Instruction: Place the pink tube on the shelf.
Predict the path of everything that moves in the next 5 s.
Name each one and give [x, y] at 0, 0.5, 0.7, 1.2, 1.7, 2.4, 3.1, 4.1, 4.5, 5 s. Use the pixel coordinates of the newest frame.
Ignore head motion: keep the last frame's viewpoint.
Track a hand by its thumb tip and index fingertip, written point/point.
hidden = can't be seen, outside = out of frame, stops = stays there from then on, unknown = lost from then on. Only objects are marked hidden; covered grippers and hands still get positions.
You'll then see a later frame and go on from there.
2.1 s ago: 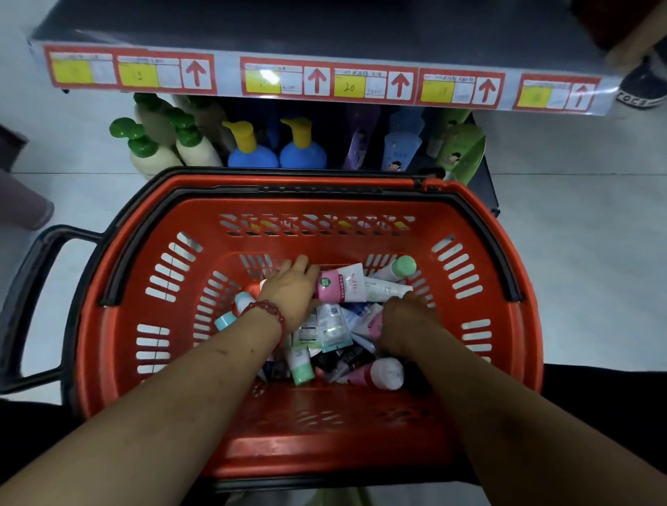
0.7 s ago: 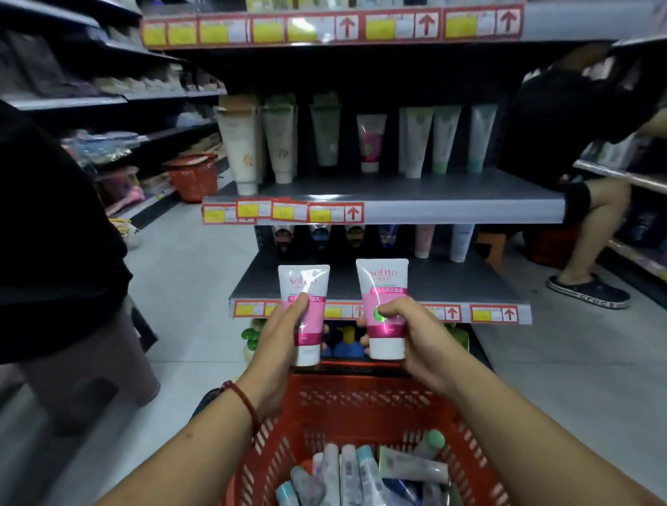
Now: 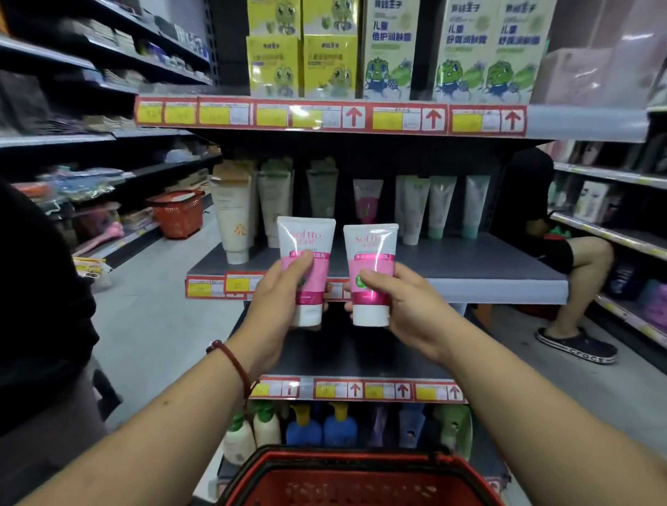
pink and white Softto tube: [306, 269] [323, 214] [326, 219] [324, 222] [371, 225] [382, 221] stops
pink and white Softto tube: [371, 273] [387, 211] [379, 213] [370, 211] stops
left hand: [311, 253]/[319, 257] [326, 197]/[332, 208] [328, 204]/[334, 214] [327, 218]/[333, 219] [372, 229]/[365, 220] [366, 243]/[354, 227] outside/[335, 482] outside outside outside
right hand: [361, 276]/[357, 267] [378, 220]/[383, 207] [372, 225]/[372, 210] [379, 235]/[376, 226] [434, 247]/[426, 238] [400, 417]/[395, 403] outside/[393, 499] outside outside outside

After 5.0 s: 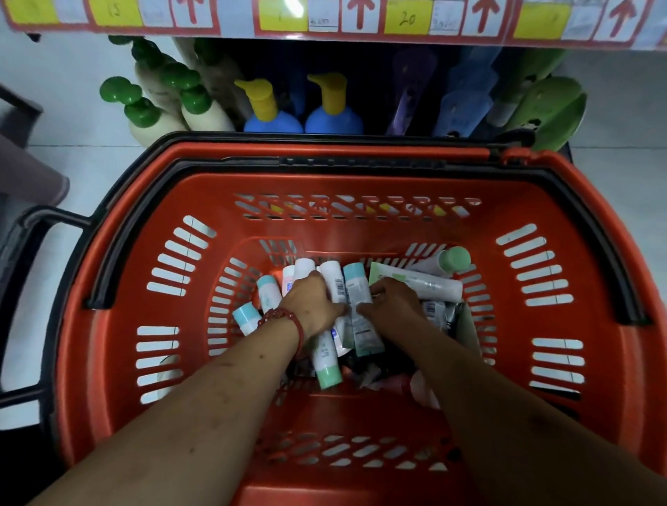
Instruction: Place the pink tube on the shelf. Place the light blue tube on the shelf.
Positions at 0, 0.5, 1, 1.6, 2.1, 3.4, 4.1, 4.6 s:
light blue tube with teal cap: [362, 309] [364, 297] [397, 239] outside [505, 68] hidden hidden hidden
white and green tube with white cap: [336, 297] [322, 289] [292, 231] [190, 15] [216, 24] hidden hidden hidden
left hand: [347, 303]/[328, 298] [327, 299]/[327, 285] [301, 279]/[300, 236] [174, 104]/[216, 39] [86, 23]/outside unknown
right hand: [359, 302]/[369, 293] [365, 301]/[359, 297] [389, 265]/[378, 245] unknown

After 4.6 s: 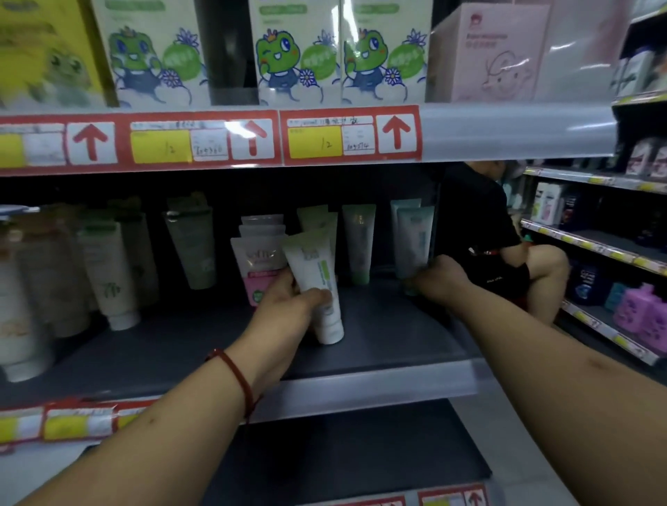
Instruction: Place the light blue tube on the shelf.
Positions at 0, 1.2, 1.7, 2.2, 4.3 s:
white and green tube with white cap: [316, 287] [323, 264] stops
left hand: [326, 295]/[325, 271] [297, 350]/[288, 322] outside outside outside
right hand: [404, 284]/[418, 280] [378, 336]/[394, 297] outside outside outside

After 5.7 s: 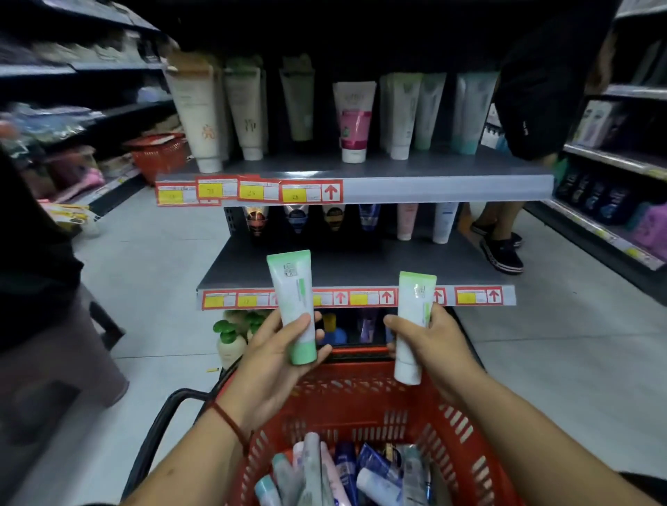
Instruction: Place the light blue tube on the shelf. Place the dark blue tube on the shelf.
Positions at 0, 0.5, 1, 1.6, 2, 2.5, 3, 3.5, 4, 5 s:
white and green tube with white cap: [413, 327] [403, 323] [425, 201] [432, 109] [409, 122] [406, 124] stops
white and green tube with green cap: [295, 307] [307, 304] [327, 188] [361, 118] [353, 124] [430, 123] [474, 120] [431, 116] stops
left hand: [310, 321]/[312, 304] [320, 318]/[322, 301] [342, 192]/[348, 189] [377, 120]/[374, 114] [369, 124]/[365, 116] [451, 124]/[435, 117] [476, 119]/[474, 111] [439, 141]/[423, 128] [460, 121]/[454, 122] [360, 364]/[344, 316]
right hand: [385, 317]/[397, 313] [374, 321]/[391, 306] [394, 196]/[415, 184] [410, 102]/[425, 97] [389, 122]/[407, 109] [467, 130]/[478, 121] [473, 138]/[473, 127] [440, 134]/[447, 131] [474, 122]/[470, 123] [386, 367]/[387, 319]

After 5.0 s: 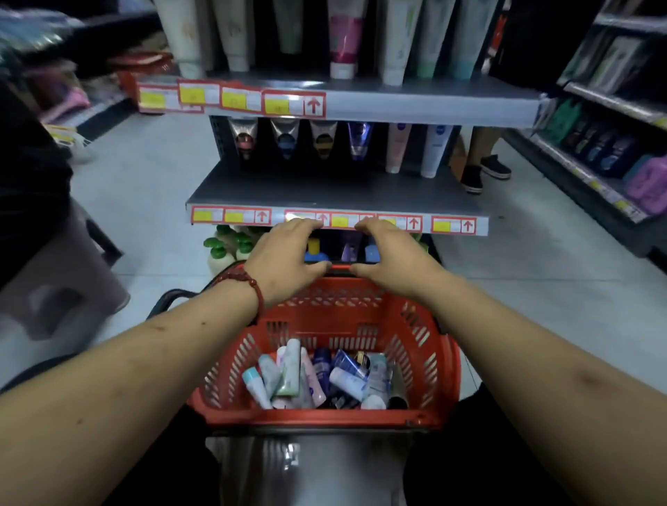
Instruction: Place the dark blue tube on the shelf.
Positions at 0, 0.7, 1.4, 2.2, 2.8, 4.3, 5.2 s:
white and green tube with white cap: [290, 367] [290, 367] [290, 367] [288, 356] [263, 297] [257, 226] [347, 101]
white and green tube with green cap: [303, 391] [303, 391] [303, 391] [307, 368] [330, 301] [321, 218] [414, 103]
left hand: [329, 262]/[319, 222] [292, 362]/[288, 337] [285, 355]/[277, 362] [297, 344]/[288, 350] [267, 302]/[269, 291] [243, 188]/[282, 203] [332, 66]/[370, 82]
right hand: [352, 266]/[358, 227] [336, 368]/[347, 337] [299, 395]/[312, 385] [300, 373]/[312, 380] [333, 286]/[334, 288] [315, 233]/[315, 215] [402, 106]/[405, 103]

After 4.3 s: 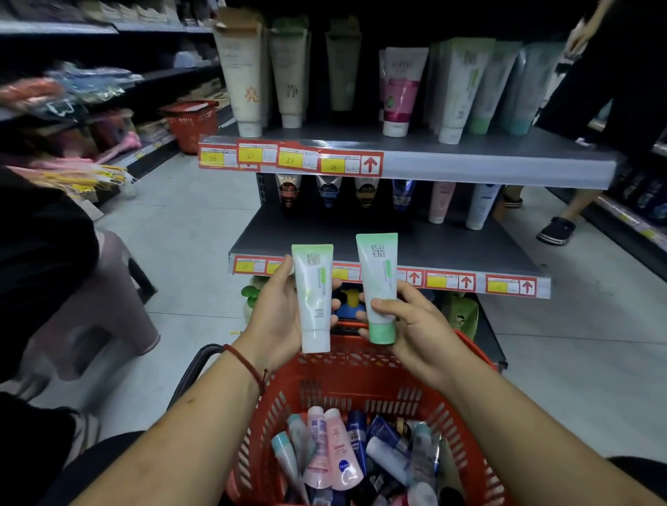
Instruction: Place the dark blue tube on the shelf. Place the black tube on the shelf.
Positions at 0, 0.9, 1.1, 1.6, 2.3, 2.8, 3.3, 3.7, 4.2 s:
white and green tube with white cap: [314, 297] [423, 176] [465, 122] [472, 73] [468, 83] [476, 83] [470, 85] [470, 85] [484, 68]
white and green tube with green cap: [379, 288] [489, 175] [527, 137] [526, 58] [497, 90] stops
left hand: [299, 254]/[338, 270] [404, 138]/[442, 153] [449, 81]/[479, 99] [465, 39]/[489, 62] [494, 87]/[480, 78] [483, 96]/[481, 79] [453, 123]/[452, 106] [450, 121]/[445, 111] [401, 166]/[393, 124]
right hand: [373, 304]/[371, 282] [477, 178]/[478, 173] [503, 138]/[510, 137] [515, 47]/[518, 56] [506, 112]/[522, 109] [472, 129]/[468, 116] [452, 131]/[465, 121] [458, 128]/[474, 118] [442, 166]/[451, 120]

